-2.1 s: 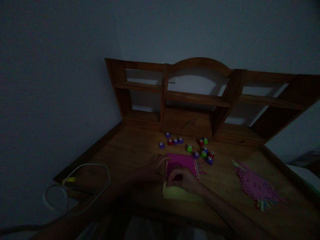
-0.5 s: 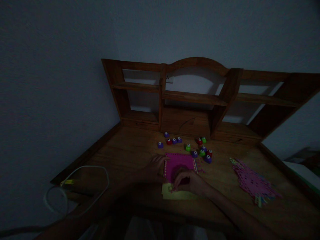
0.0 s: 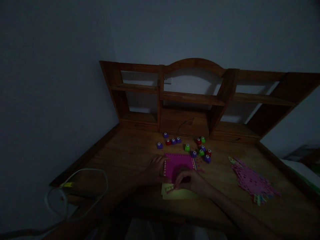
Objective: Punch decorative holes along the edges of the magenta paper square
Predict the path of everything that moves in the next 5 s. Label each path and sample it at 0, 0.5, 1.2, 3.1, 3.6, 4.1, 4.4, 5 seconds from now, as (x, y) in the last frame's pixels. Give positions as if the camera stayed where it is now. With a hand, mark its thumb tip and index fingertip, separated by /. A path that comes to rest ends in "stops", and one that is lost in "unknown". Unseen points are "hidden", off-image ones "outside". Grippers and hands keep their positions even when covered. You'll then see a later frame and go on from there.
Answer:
punched magenta paper strip: (174, 187) (176, 185) (181, 190) (190, 201) (193, 203) (194, 206) (210, 205) (260, 188)
left hand: (171, 183)/(170, 161) (173, 183)/(171, 162) (172, 181)/(170, 162) (185, 174)/(177, 170) (186, 174)/(177, 170) (185, 173)/(176, 169) (184, 176)/(176, 171) (180, 181)/(186, 177)
right hand: (176, 190)/(176, 187) (181, 186)/(179, 181) (186, 193)/(184, 190) (193, 187)/(193, 187) (197, 191)/(193, 182) (201, 191)/(200, 190) (214, 190)/(213, 188) (275, 193)/(271, 191)

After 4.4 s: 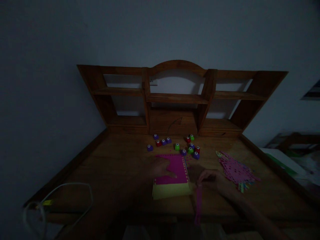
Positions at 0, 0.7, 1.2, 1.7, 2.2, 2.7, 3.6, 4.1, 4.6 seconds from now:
punched magenta paper strip: (198, 200) (243, 177) (234, 168) hidden hidden hidden hidden hidden hidden
left hand: (175, 176)/(167, 171) (170, 181)/(176, 176) (153, 185)/(164, 171) (156, 175)/(164, 163) (164, 186)/(166, 186) (168, 187)/(169, 187) (170, 187)/(167, 185) unknown
right hand: (201, 185)/(201, 183) (255, 179)/(252, 178) (241, 180)/(241, 169) (184, 178)/(177, 172) (182, 186)/(175, 178) (181, 188)/(178, 188) (180, 184)/(181, 179) (180, 185)/(182, 178) (192, 190)/(193, 180)

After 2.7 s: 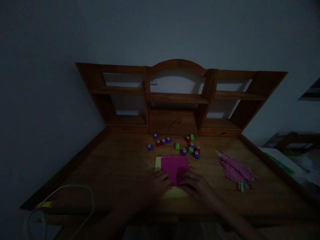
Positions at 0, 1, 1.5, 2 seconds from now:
right hand: (182, 187)/(179, 187) (181, 184)/(181, 178) (181, 185)/(182, 177) (193, 189)/(194, 179)

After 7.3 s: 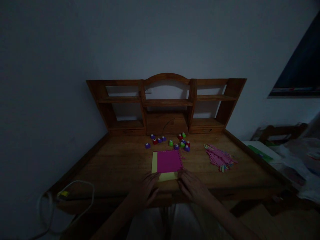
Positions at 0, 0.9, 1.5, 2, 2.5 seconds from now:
left hand: (156, 189)/(162, 176) (161, 191)/(165, 174) (166, 190)/(169, 173) unknown
right hand: (181, 183)/(176, 176) (182, 182)/(179, 168) (178, 186)/(173, 172) (185, 183)/(182, 171) (190, 169)/(190, 164)

